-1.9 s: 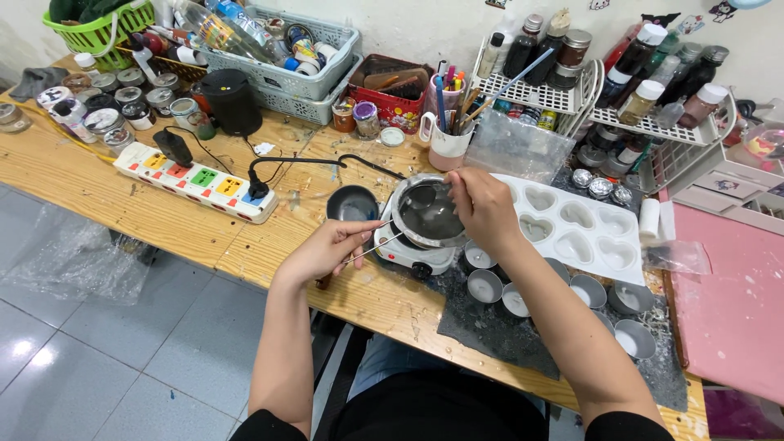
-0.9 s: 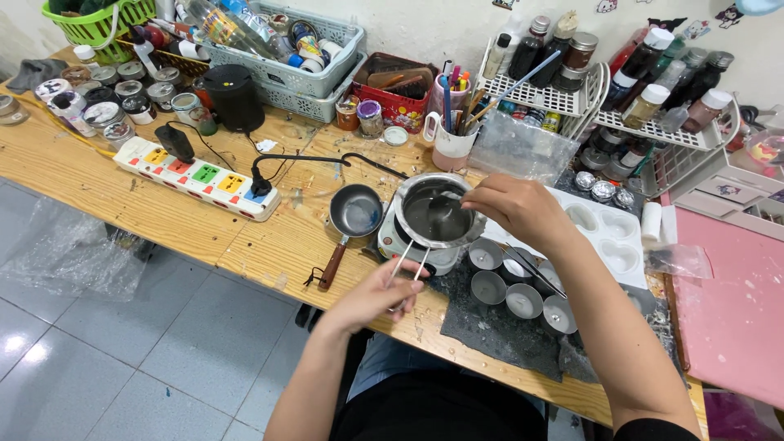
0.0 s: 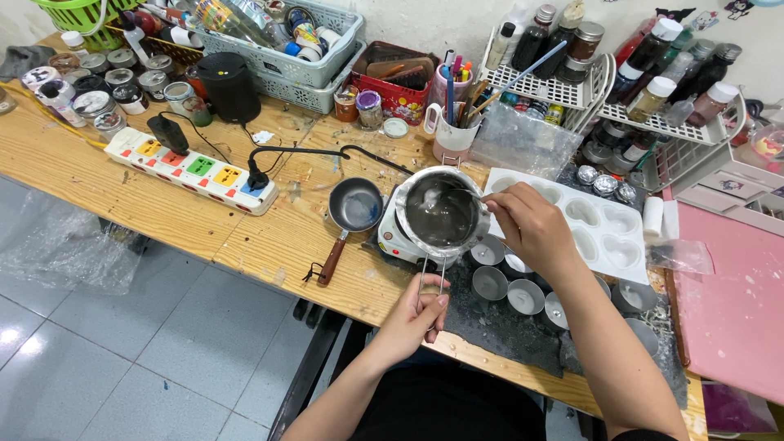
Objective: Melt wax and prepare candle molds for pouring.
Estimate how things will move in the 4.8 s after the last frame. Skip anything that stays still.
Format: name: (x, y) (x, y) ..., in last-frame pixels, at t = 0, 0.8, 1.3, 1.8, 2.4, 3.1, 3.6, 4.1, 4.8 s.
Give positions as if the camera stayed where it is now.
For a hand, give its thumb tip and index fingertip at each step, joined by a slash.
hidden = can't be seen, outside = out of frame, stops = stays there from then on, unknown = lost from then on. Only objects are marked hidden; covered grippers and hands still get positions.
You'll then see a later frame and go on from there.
metal spoon: (466, 196) (456, 216) (477, 202) (456, 217) (475, 203) (455, 215) (474, 206) (465, 216) (452, 220)
right hand: (488, 206)/(490, 202) (504, 198)/(489, 206) (509, 202)/(504, 202) (497, 203)/(483, 208) (510, 201)/(502, 200) (497, 204)/(482, 211) (507, 205)/(499, 205) (485, 229)/(484, 224) (495, 212)/(480, 218)

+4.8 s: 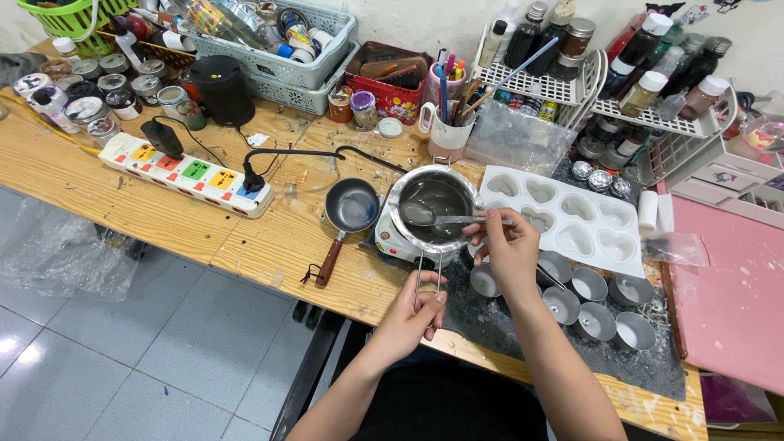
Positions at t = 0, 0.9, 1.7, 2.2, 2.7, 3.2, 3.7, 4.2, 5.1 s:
metal spoon: (448, 219) (473, 205) (465, 205) stops
white silicone heart mold: (560, 219) (560, 219) (560, 219) (560, 219) (560, 219) (560, 219) (560, 219) (566, 221) (581, 213)
small metal candle cup: (484, 281) (484, 281) (484, 281) (482, 288) (496, 269) (419, 210) stops
left hand: (444, 296)/(444, 284) (430, 277)/(433, 266) (476, 337)/(480, 306) (485, 313)/(484, 307) (458, 309)/(462, 300) (433, 306)/(442, 299) (480, 317)/(485, 311) (565, 294)/(559, 272) (571, 275)/(553, 247)
right hand: (491, 210)/(476, 217) (512, 221)/(509, 206) (536, 279)/(547, 267) (509, 313)/(514, 281) (521, 294)/(522, 284) (433, 219)/(435, 216) (525, 196)/(526, 188) (620, 245)/(628, 240) (680, 233)/(690, 216)

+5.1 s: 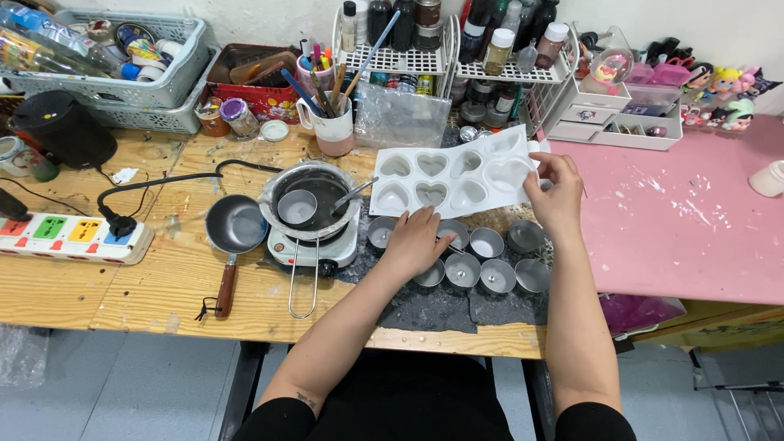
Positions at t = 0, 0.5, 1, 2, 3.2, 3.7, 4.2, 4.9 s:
left hand: (452, 237)/(435, 214) (446, 240)/(449, 225) (447, 253)/(450, 248) (432, 280)/(430, 267) (512, 320)/(513, 290) (509, 322)/(503, 318) (508, 318)/(507, 301) (509, 315)/(501, 312)
right hand: (530, 173)/(533, 155) (527, 203)/(529, 188) (513, 245)/(533, 230) (521, 281)/(533, 269) (521, 291)/(535, 289) (529, 283)/(542, 289) (520, 281)/(539, 285) (530, 279)/(542, 285)

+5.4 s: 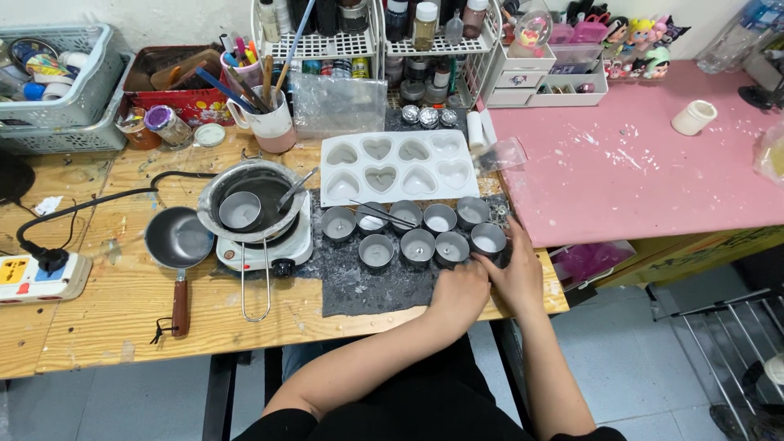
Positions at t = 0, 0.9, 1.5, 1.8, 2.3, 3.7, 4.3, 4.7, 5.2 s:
small metal candle cup: (488, 239) (486, 231) (485, 229) (480, 230) (478, 231) (482, 232) (490, 224) (520, 214) (510, 218)
left hand: (475, 286)/(471, 270) (509, 300)/(480, 260) (503, 293)/(482, 258) (506, 306)/(482, 262) (511, 313)/(474, 258) (508, 289)/(466, 241) (503, 282)/(465, 244) (508, 286)/(471, 239) (517, 297)/(492, 245)
right hand: (477, 254)/(512, 218) (480, 250)/(490, 243) (487, 229)/(492, 230) (477, 236)/(488, 236) (476, 232)/(484, 235) (477, 235)/(483, 238) (498, 217)/(497, 225) (543, 205)/(530, 213) (527, 215)/(521, 221)

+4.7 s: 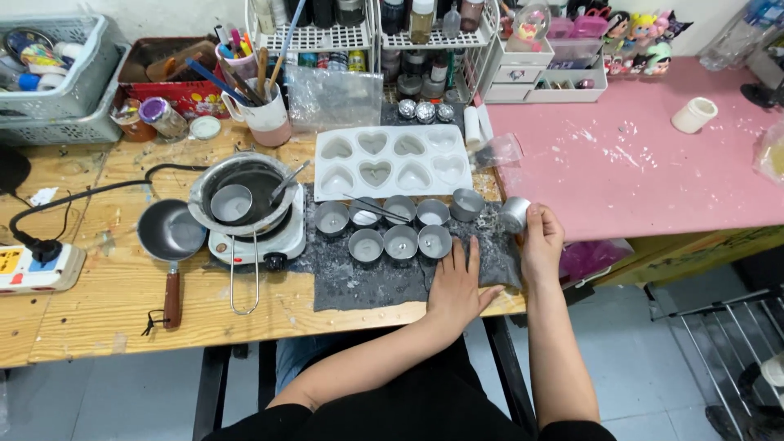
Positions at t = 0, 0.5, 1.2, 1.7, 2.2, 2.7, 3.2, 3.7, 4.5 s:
small metal candle cup: (514, 214) (506, 218) (480, 233) (420, 249) (410, 246) (411, 245) (450, 227) (468, 253) (471, 242)
small metal candle cup: (399, 243) (399, 243) (399, 243) (399, 243) (399, 243) (399, 243) (399, 243) (399, 243) (366, 250)
left hand: (502, 287)/(466, 239) (511, 298)/(486, 245) (454, 295)/(452, 267) (404, 261)/(399, 238) (384, 250)/(379, 245) (384, 246)/(376, 248) (343, 266)/(340, 260) (374, 265)/(345, 236) (373, 267)/(347, 236)
right hand: (538, 205)/(525, 214) (522, 215)/(516, 221) (506, 222)/(494, 224) (447, 245)/(440, 252) (436, 251)/(433, 255) (434, 253)/(432, 255) (452, 239)/(460, 239) (450, 257)/(460, 242) (476, 242)/(478, 236)

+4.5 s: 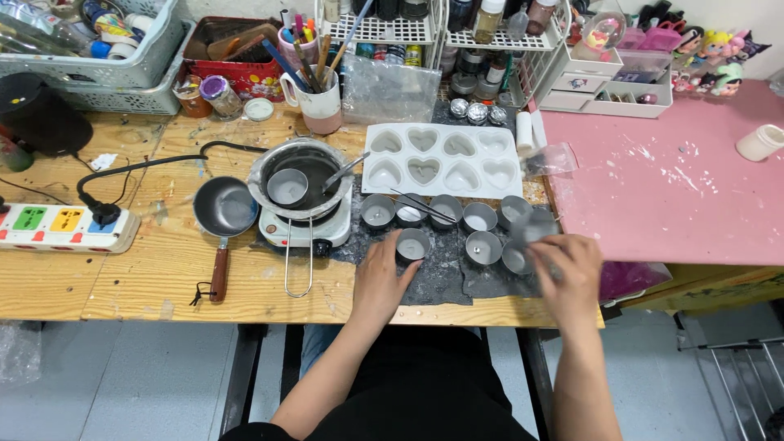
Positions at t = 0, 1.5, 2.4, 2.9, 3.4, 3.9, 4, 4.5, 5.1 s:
small metal candle cup: (483, 249) (483, 249) (483, 249) (480, 254) (454, 251) (448, 255) stops
left hand: (419, 264)/(395, 230) (380, 277)/(380, 267) (406, 274)/(403, 255) (486, 278)/(464, 236) (464, 281)/(447, 238) (519, 296)/(483, 248) (525, 298)/(482, 249) (531, 305)/(484, 252) (530, 295)/(488, 247)
right hand: (530, 252)/(533, 246) (509, 220)/(515, 218) (476, 217)/(483, 216) (472, 232)/(478, 221) (479, 233)/(482, 221) (477, 234)/(480, 228) (478, 231)/(482, 226) (491, 206)/(495, 206) (484, 214)/(487, 210)

